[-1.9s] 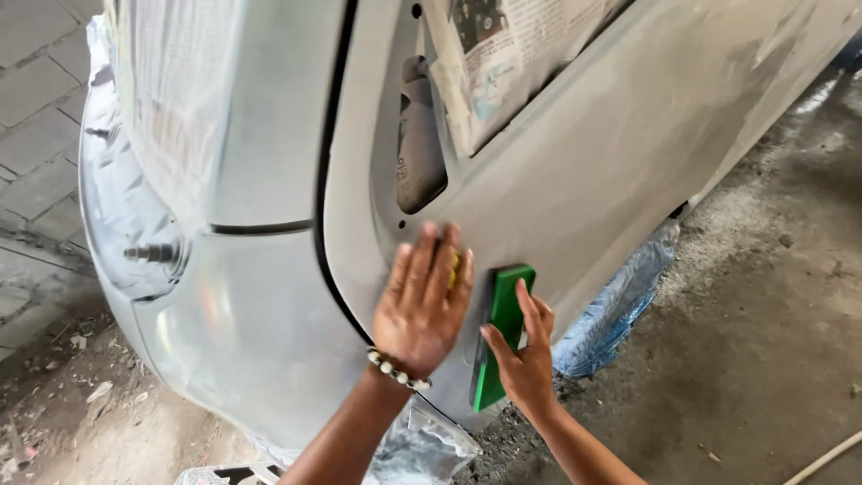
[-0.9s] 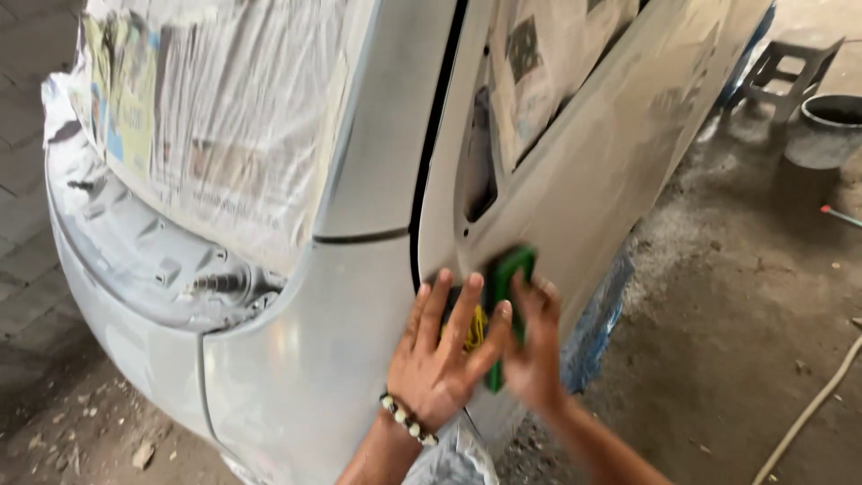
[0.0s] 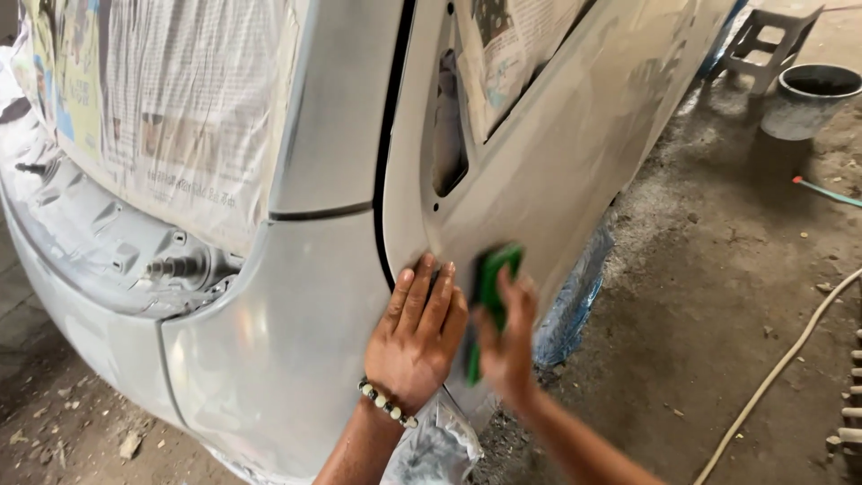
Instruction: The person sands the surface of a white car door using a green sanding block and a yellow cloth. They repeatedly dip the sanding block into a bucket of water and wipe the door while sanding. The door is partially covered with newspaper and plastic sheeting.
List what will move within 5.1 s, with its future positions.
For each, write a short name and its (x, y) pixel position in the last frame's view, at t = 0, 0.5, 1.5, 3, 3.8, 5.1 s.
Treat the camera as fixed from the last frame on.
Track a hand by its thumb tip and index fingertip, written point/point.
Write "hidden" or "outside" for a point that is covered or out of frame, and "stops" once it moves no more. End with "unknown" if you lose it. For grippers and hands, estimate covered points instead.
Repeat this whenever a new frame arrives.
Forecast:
green sanding block: (490, 307) (480, 343) (481, 330) (513, 331) (530, 306) (488, 378)
left hand: (449, 313)/(454, 290) (456, 313)/(460, 291) (466, 313)/(468, 291) (481, 312)/(482, 289) (490, 310)/(490, 288) (474, 370)/(493, 331)
right hand: (481, 308)/(502, 274) (476, 340)/(496, 305) (456, 349)/(469, 308) (504, 324)/(533, 290) (520, 304)/(548, 275) (473, 372)/(499, 325)

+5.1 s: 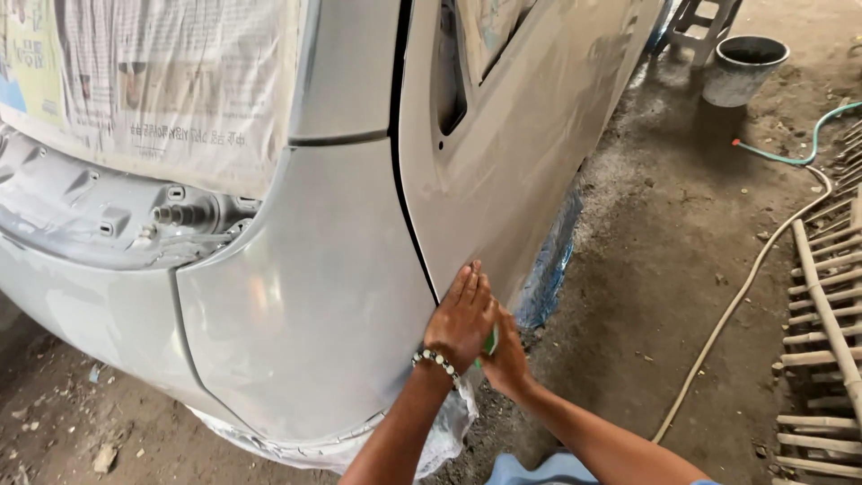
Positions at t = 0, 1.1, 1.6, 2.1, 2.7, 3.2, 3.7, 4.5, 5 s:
green sanding block: (489, 342) (583, 170) (581, 176) (557, 194) (580, 154) (552, 176) (566, 166) (588, 151) (558, 205)
yellow and black cloth: hidden hidden hidden (572, 218) (527, 298) (529, 271) (579, 68) (530, 237) (520, 252)
left hand: (478, 332)/(493, 293) (534, 240)/(538, 222) (572, 190)/(574, 176) (572, 221)/(575, 206) (503, 298)/(530, 282) (518, 256)/(524, 247) (572, 50)/(579, 56) (520, 214)/(529, 218) (508, 226)/(514, 230)
right hand: (474, 338)/(495, 291) (569, 177)/(596, 141) (570, 188)/(601, 151) (565, 199)/(574, 177) (565, 152)/(588, 129) (559, 159)/(552, 155) (560, 170)/(560, 161) (580, 142)/(591, 135) (551, 201)/(572, 169)

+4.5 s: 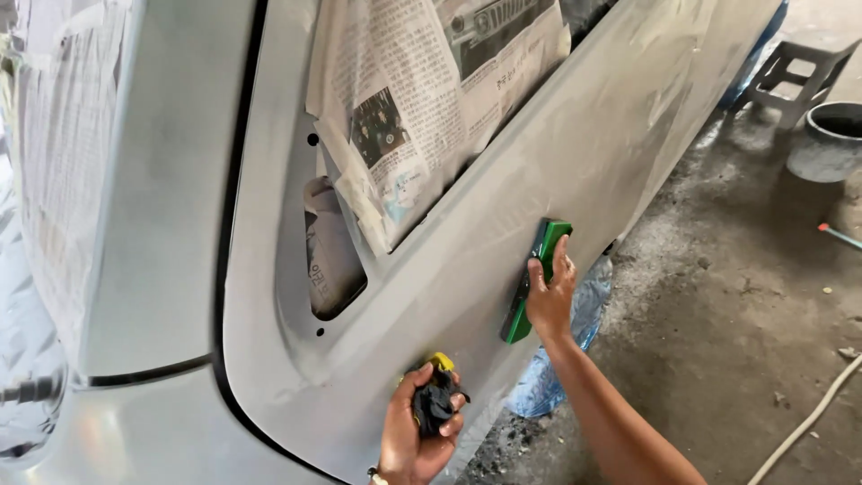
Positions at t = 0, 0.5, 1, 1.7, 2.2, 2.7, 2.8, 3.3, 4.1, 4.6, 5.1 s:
green sanding block: (535, 280) (513, 325) (552, 249) (510, 329) (492, 350) (508, 345) (530, 316) (590, 257) (571, 296) (566, 284) (538, 323)
yellow and black cloth: (434, 396) (430, 404) (524, 246) (432, 397) (432, 406) (477, 371) (503, 335) (565, 271) (557, 308) (570, 284) (601, 244)
left hand: (425, 367)/(440, 368) (420, 371)/(431, 373) (509, 231)/(518, 240) (427, 372)/(438, 373) (427, 377)/(440, 379) (475, 344)/(483, 349) (503, 308)/(511, 321) (564, 250)/(569, 258) (552, 285)/(563, 287) (567, 264)/(572, 269) (598, 228)/(600, 238)
right hand: (523, 271)/(543, 259) (505, 318)/(533, 283) (518, 289)/(538, 271) (509, 316)/(532, 291) (487, 343)/(516, 314) (497, 357)/(525, 327) (539, 326)/(536, 312) (592, 265)/(599, 253) (568, 291)/(587, 279) (566, 294)/(581, 282) (571, 299)/(583, 285)

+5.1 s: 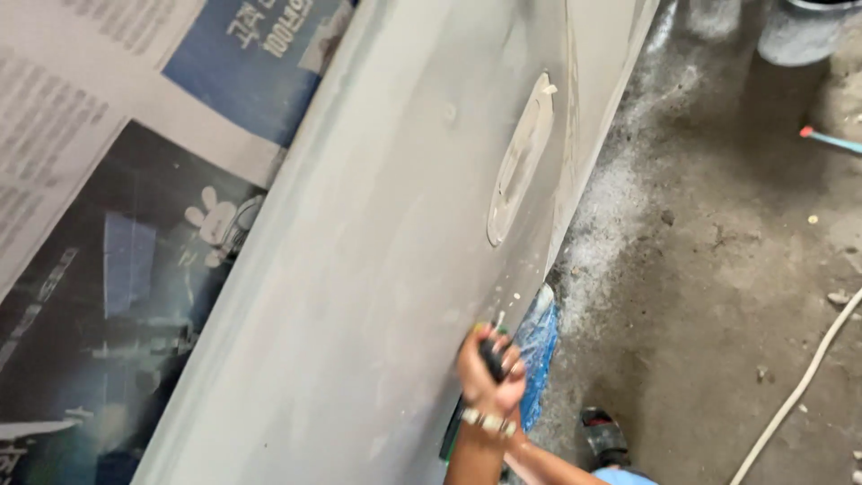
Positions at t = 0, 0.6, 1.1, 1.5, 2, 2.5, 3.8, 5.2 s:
green sanding block: (455, 424) (521, 287) (528, 245) (526, 246) (521, 274) (543, 248) (528, 34) outside
yellow and black cloth: (490, 356) (499, 348) (516, 273) (526, 263) (491, 330) (539, 259) (544, 122) outside
left hand: (484, 327)/(487, 345) (494, 318)/(501, 319) (513, 247)/(517, 259) (519, 240)/(523, 247) (488, 307)/(492, 311) (529, 241)/(534, 246) (531, 98)/(541, 94) outside
right hand: (492, 377)/(507, 346) (518, 278)/(539, 259) (533, 259)/(529, 253) (534, 266)/(544, 240) (515, 264)/(538, 242) (547, 253)/(541, 244) (525, 72)/(529, 28) (507, 24)/outside

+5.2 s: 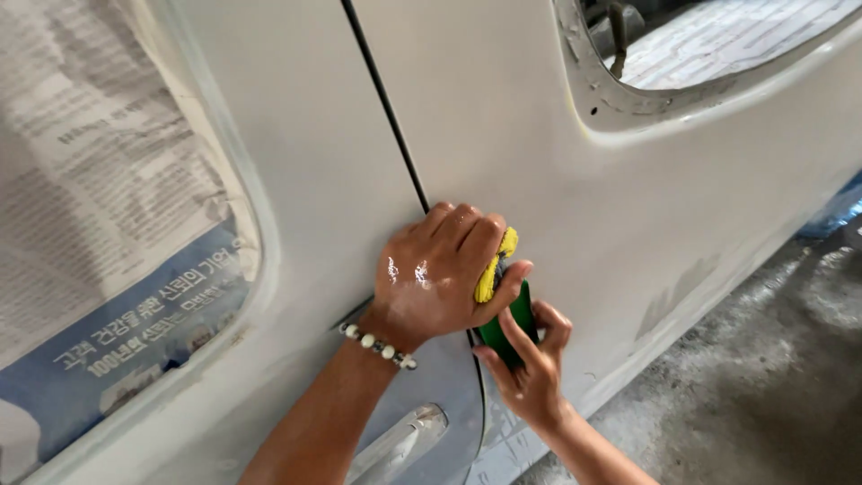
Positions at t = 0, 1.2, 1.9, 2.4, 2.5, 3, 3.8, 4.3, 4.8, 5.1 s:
green sanding block: (509, 326) (580, 264) (521, 333) (511, 330) (546, 295) (518, 247) (576, 269) (490, 368) (566, 376) (538, 410)
yellow and black cloth: (494, 267) (480, 264) (515, 255) (496, 258) (493, 259) (461, 279) (474, 309) (475, 328) (467, 399) (462, 438)
left hand: (525, 261)/(492, 238) (492, 247)/(507, 215) (532, 222)/(509, 208) (517, 236)/(511, 225) (493, 231)/(487, 224) (477, 259)/(481, 230) (477, 282)/(475, 266) (475, 307)/(474, 283) (488, 346)/(491, 324) (464, 443)/(471, 420)
right hand: (478, 342)/(501, 310) (542, 264)/(580, 227) (498, 342)/(527, 311) (498, 337)/(527, 305) (526, 291)/(560, 260) (491, 294)/(512, 260) (546, 275)/(575, 244) (490, 372)/(508, 348) (535, 373)/(589, 340) (525, 405)/(581, 375)

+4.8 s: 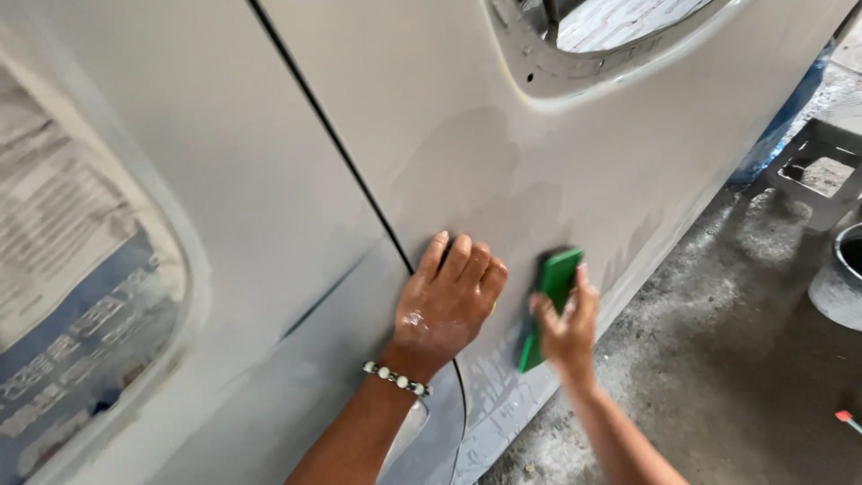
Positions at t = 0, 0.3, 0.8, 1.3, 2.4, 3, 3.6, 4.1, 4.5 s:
green sanding block: (550, 307) (528, 343) (468, 362) (452, 404) (498, 409) (522, 361) (512, 335) (499, 386) (493, 415)
yellow and black cloth: (473, 335) (471, 373) outside outside hidden hidden hidden (470, 392) outside
left hand: (486, 283)/(488, 260) (474, 378)/(478, 355) (409, 472)/(409, 452) (416, 478)/(418, 452) (466, 419)/(464, 393) (466, 459)/(464, 432) (461, 353)/(474, 330) (481, 398)/(485, 380) (443, 471)/(447, 467)
right hand: (523, 309)/(566, 273) (514, 342)/(562, 305) (452, 378)/(502, 333) (435, 408)/(489, 362) (484, 420)/(518, 384) (510, 358)/(542, 322) (514, 322)/(558, 294) (495, 374)/(531, 349) (486, 404)/(518, 378)

